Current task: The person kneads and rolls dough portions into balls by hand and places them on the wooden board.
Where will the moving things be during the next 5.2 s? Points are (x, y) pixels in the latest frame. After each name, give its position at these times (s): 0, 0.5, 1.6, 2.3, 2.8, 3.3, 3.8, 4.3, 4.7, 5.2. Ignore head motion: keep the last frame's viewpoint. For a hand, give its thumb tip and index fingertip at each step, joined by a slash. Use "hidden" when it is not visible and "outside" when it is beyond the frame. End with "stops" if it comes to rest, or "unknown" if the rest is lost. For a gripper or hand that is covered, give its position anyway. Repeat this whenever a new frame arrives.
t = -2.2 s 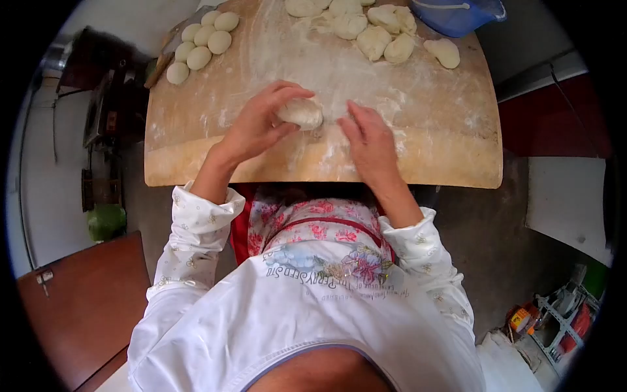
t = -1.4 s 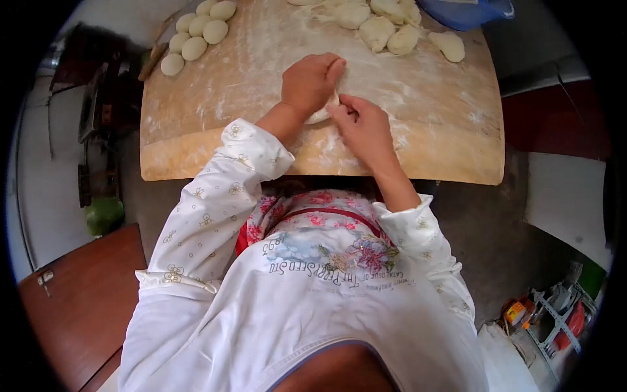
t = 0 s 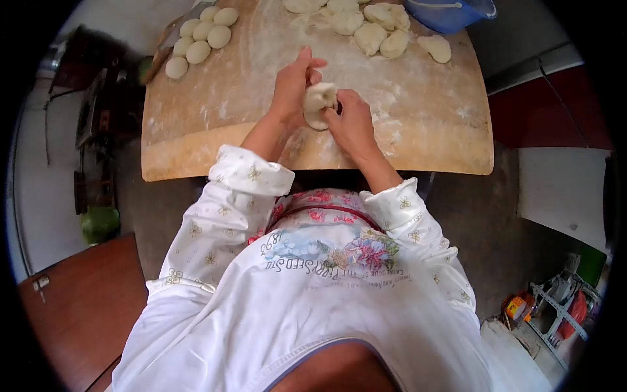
piece of white dough: (319, 105) (321, 93) hidden (324, 105) (313, 106) (302, 108) (312, 95) (306, 110) (301, 122) (310, 107)
left hand: (309, 56)/(323, 66) (322, 49)/(326, 52) (332, 70)/(330, 71) (322, 60)/(327, 63) (323, 79)/(323, 74) (301, 65)/(309, 67) (309, 49)/(316, 56) (317, 66)/(317, 70) (304, 75)/(310, 81) (299, 59)/(306, 60)
right hand: (327, 110)/(328, 99) (323, 107)/(327, 102) (324, 105)/(324, 97) (322, 106)/(322, 96) (315, 116)/(312, 104) (312, 115)/(311, 106) (314, 105)/(316, 100) (317, 104)/(315, 97) (304, 119)/(303, 108) (315, 109)/(320, 98)

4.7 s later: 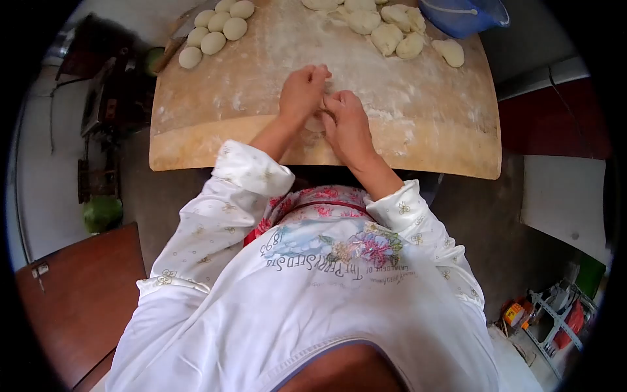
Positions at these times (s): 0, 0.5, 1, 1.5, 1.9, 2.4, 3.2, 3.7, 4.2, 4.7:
piece of white dough: (316, 116) (326, 101) (322, 104) (317, 108) (313, 110) (315, 102) (311, 105) (314, 104) hidden hidden
left hand: (321, 69)/(327, 75) (317, 53)/(323, 55) (336, 65)/(335, 64) (329, 78)/(333, 75) (303, 68)/(313, 69) (304, 60)/(315, 64) (297, 67)/(314, 72) (312, 68)/(315, 68) (319, 83)/(321, 82) (316, 83)/(313, 85)
right hand: (321, 113)/(320, 102) (332, 104)/(336, 94) (331, 105)/(333, 97) (332, 116)/(329, 108) (319, 119)/(321, 108) (315, 113)/(321, 100) (315, 115)/(315, 104) (317, 110)/(320, 102) (319, 113)/(317, 107) (307, 120)/(312, 117)

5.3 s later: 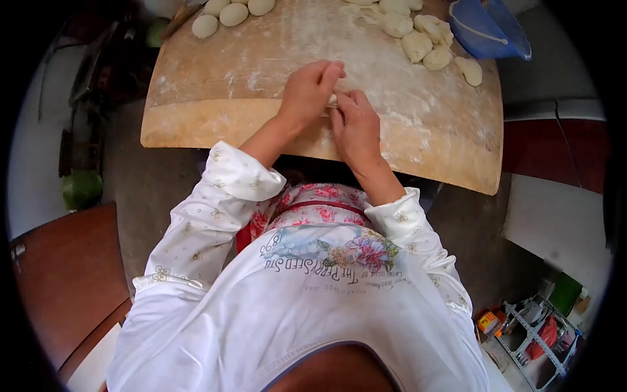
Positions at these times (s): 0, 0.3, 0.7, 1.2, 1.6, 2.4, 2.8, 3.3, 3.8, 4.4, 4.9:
piece of white dough: (330, 103) (338, 94) (368, 100) (402, 109) (397, 109) (387, 111) (387, 110) (387, 110) (382, 96) stops
left hand: (339, 72)/(341, 74) (342, 65)/(340, 67) (414, 114)/(409, 108) (419, 72)/(414, 80) (421, 108)/(412, 102) (409, 77)/(401, 76) (410, 96)/(399, 96) (401, 78)/(400, 89) (400, 65)/(396, 67) (398, 72)/(391, 72) (394, 81)/(392, 79)
right hand: (333, 108)/(334, 99) (338, 94)/(339, 86) (395, 137)/(400, 130) (401, 122)/(402, 125) (402, 129)/(403, 122) (391, 114)/(393, 114) (387, 122)/(389, 114) (388, 121)/(390, 115) (385, 107)/(386, 105) (381, 99)/(385, 101) (375, 105)/(380, 101)

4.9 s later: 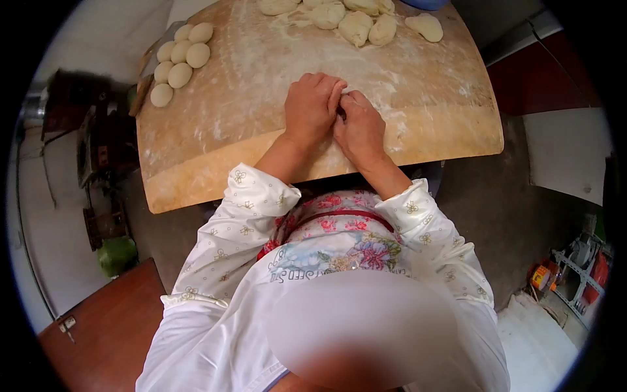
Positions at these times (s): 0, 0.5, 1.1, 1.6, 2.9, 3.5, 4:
piece of white dough: (332, 100) (327, 100) (312, 95) (317, 94) (292, 203) (294, 221) (294, 215)
left hand: (338, 79)/(338, 77) (327, 71)/(335, 80) (318, 80)/(317, 81) (282, 69)/(321, 64) (332, 223)/(280, 139) (335, 233)/(288, 174) (282, 210)/(297, 196)
right hand: (332, 111)/(336, 104) (325, 110)/(330, 104) (322, 106)/(326, 102) (330, 87)/(325, 67) (314, 185)/(306, 128) (294, 218)/(290, 140) (332, 186)/(297, 147)

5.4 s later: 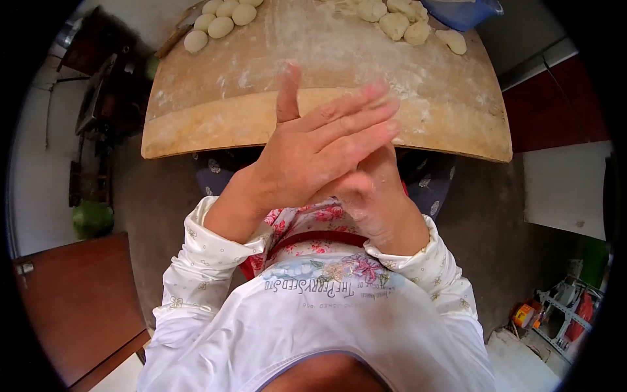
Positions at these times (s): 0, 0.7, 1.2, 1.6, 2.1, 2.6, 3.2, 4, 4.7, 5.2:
piece of white dough: hidden (334, 132) (343, 130) (299, 117) (331, 140) (330, 141) (340, 152) (346, 127) (414, 82) (430, 76)
left hand: (375, 180)/(389, 126) (334, 114)/(340, 76) (356, 124)/(363, 88) (251, 80)/(292, 69) (331, 141)/(344, 101) (349, 147)/(353, 89) (341, 159)/(357, 111) (371, 146)/(355, 67) (319, 59)/(296, 25) (343, 20)/(327, 2)
right hand: (353, 125)/(330, 105) (365, 103)/(331, 90) (374, 98)/(340, 88) (362, 92)/(322, 74) (341, 110)/(319, 101) (349, 99)/(314, 102) (348, 112)/(317, 107) (371, 95)/(328, 88) (433, 63)/(409, 57) (449, 65)/(426, 53)

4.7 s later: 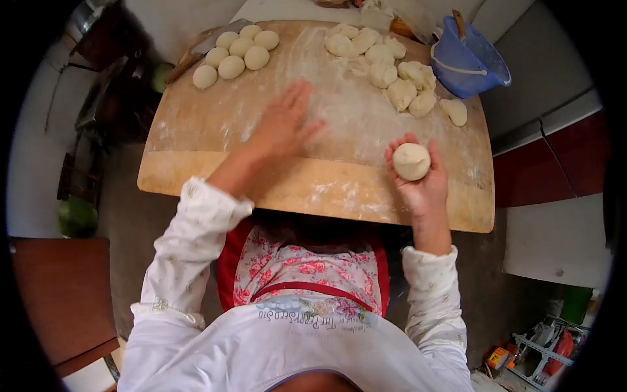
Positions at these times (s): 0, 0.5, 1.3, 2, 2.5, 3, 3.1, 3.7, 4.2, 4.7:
piece of white dough: (410, 162) (427, 154) (398, 152) (373, 174) (423, 153) (412, 155) (410, 155) (393, 158) (389, 155) (383, 152)
left hand: (322, 129)/(305, 85) (352, 81)/(339, 59) (420, 140)/(435, 118) (358, 139)/(361, 94) (383, 150)/(389, 121) (334, 144)/(335, 119) (341, 140)/(342, 117) (407, 144)/(419, 125) (399, 156)/(414, 123) (395, 140)/(402, 119)
right hand: (433, 143)/(410, 136) (447, 143)/(427, 129) (406, 131)/(387, 118) (396, 152)/(373, 142) (444, 143)/(429, 133) (383, 126)/(387, 108) (379, 135)/(382, 116) (401, 132)/(385, 122) (411, 130)/(387, 118) (412, 134)/(384, 119)

